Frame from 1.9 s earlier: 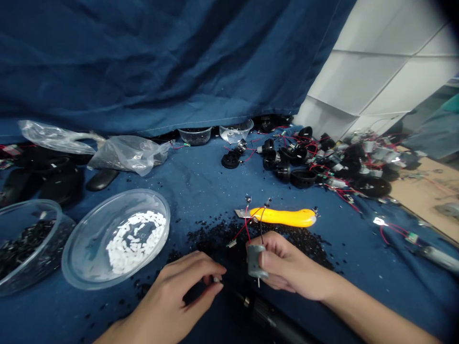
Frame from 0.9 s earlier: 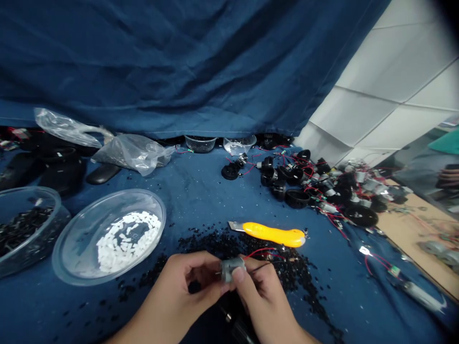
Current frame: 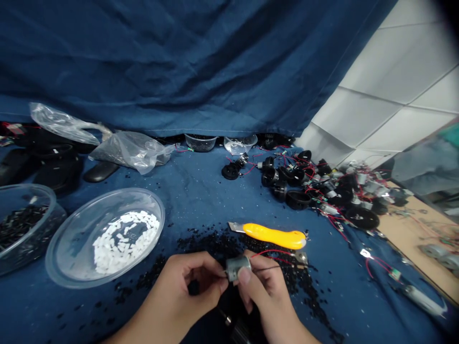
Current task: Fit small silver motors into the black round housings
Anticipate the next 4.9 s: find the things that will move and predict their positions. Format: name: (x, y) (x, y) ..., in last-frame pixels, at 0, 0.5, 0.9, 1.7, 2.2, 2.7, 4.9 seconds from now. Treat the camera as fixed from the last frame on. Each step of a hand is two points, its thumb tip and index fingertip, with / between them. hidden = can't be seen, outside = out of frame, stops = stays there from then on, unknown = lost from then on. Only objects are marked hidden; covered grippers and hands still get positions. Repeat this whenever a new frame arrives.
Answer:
small silver motor with red and black wires: (237, 268) (239, 257) (233, 264) (234, 269) (233, 266) (229, 263) (239, 260)
tiny pale shaft sleeve: hidden hidden (211, 273) hidden hidden (215, 255) hidden
left hand: (224, 281)/(225, 290) (211, 274)/(215, 285) (210, 277)/(216, 285) (214, 269)/(214, 276) (209, 259)/(210, 265) (209, 257)/(208, 265) (225, 319)/(226, 307)
right hand: (240, 274)/(239, 269) (235, 262)/(229, 253) (227, 265)/(223, 260) (228, 269)/(224, 271) (227, 266)/(223, 263) (224, 270)/(220, 258) (235, 262)/(232, 255)

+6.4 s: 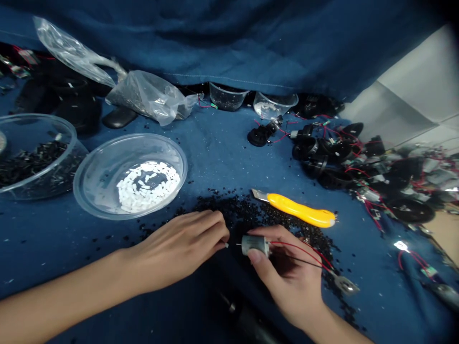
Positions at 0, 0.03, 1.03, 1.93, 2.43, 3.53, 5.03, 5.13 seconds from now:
small silver motor with red and black wires: (255, 246) (254, 245) (267, 238) (254, 242) (244, 259) (241, 256) stops
tiny pale shaft sleeve: (226, 246) (226, 245) (231, 235) (234, 241) hidden hidden hidden hidden
left hand: (223, 243)/(224, 247) (223, 242)/(224, 247) (227, 236)/(230, 242) (229, 240)/(238, 245) (231, 252)/(235, 261) (225, 253)/(226, 259) stops
right hand: (247, 251)/(247, 241) (247, 251)/(247, 241) (265, 236)/(261, 239) (249, 248)/(249, 237) (237, 269)/(239, 257) (236, 262)/(233, 254) (227, 264)/(225, 253) (228, 264)/(227, 256)

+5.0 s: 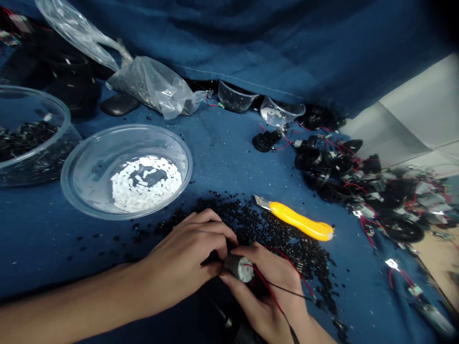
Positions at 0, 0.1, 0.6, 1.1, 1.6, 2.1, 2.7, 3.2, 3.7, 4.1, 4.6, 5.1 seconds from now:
small silver motor with red and black wires: (239, 268) (238, 267) (238, 267) (264, 263) (286, 250) (281, 259) (255, 268) (250, 272) (236, 286) (234, 284) (237, 285) (235, 289)
left hand: (223, 260)/(221, 268) (223, 260)/(221, 268) (226, 264)/(220, 268) (231, 254)/(226, 257) (231, 294)/(223, 300) (226, 320)/(222, 325) (227, 264)/(237, 260) (227, 270)/(233, 276) (219, 272)/(212, 288) (215, 269)/(216, 284) (216, 270)/(216, 281) (215, 269)/(212, 281)
right hand: (225, 275)/(224, 262) (227, 274)/(226, 265) (227, 273)/(225, 266) (256, 266)/(255, 253) (276, 253)/(276, 235) (266, 264)/(268, 242) (248, 276)/(244, 261) (242, 281)/(242, 266) (224, 299)/(231, 281) (222, 300)/(227, 279) (222, 300)/(230, 279) (225, 295)/(228, 278)

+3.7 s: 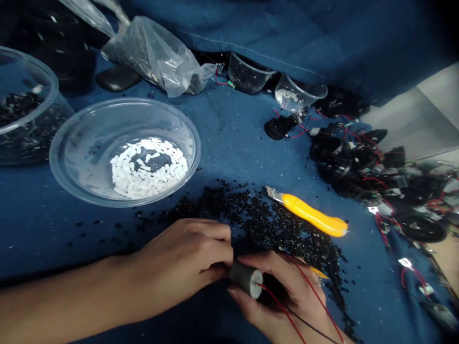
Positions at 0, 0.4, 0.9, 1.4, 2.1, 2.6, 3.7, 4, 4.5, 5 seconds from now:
left hand: (226, 263)/(219, 279) (223, 260)/(224, 275) (223, 261)/(223, 272) (222, 260)/(220, 272) stops
right hand: (233, 292)/(240, 274) (231, 293)/(237, 272) (230, 292)/(240, 272) (234, 288)/(238, 272) (231, 294)/(236, 269) (234, 303)/(228, 267) (230, 294)/(228, 279) (232, 290)/(234, 274) (232, 289)/(232, 280) (228, 292)/(231, 279)

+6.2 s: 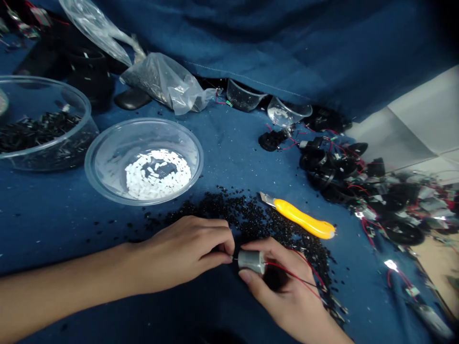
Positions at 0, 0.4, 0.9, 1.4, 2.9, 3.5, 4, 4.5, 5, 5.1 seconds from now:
small silver motor with red and black wires: (251, 262) (250, 263) (249, 263) (244, 267) (243, 269) (242, 269) (245, 265) (254, 262) (252, 252) (253, 256)
left hand: (229, 259)/(228, 262) (229, 259)/(228, 262) (229, 259)/(229, 263) (223, 259)/(227, 264) (227, 258)/(225, 267) (227, 257)/(224, 267) (225, 258)/(227, 264) (235, 286)/(250, 286) (238, 269)/(249, 272) (235, 270)/(251, 270)
right hand: (242, 271)/(244, 255) (241, 273)/(241, 257) (240, 274)/(241, 259) (235, 282)/(236, 260) (233, 274)/(232, 264) (230, 272)/(232, 266) (231, 272)/(235, 263) (241, 260)/(250, 268) (237, 251)/(242, 254) (237, 250)/(241, 256)

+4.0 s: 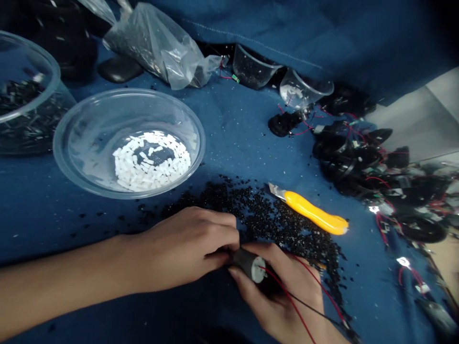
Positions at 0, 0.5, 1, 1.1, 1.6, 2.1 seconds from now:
small silver motor with red and black wires: (250, 265) (262, 264) (260, 252) (260, 256) (255, 253) (253, 249)
left hand: (227, 253)/(230, 261) (242, 300)/(257, 290) (244, 274)/(257, 277) (240, 273)/(259, 274) (238, 271)/(248, 275) (232, 263)/(255, 264)
right hand: (234, 271)/(240, 262) (247, 260)/(255, 266) (243, 250)/(247, 250) (243, 249)/(245, 252) (239, 251)/(244, 235) (239, 242)/(245, 249)

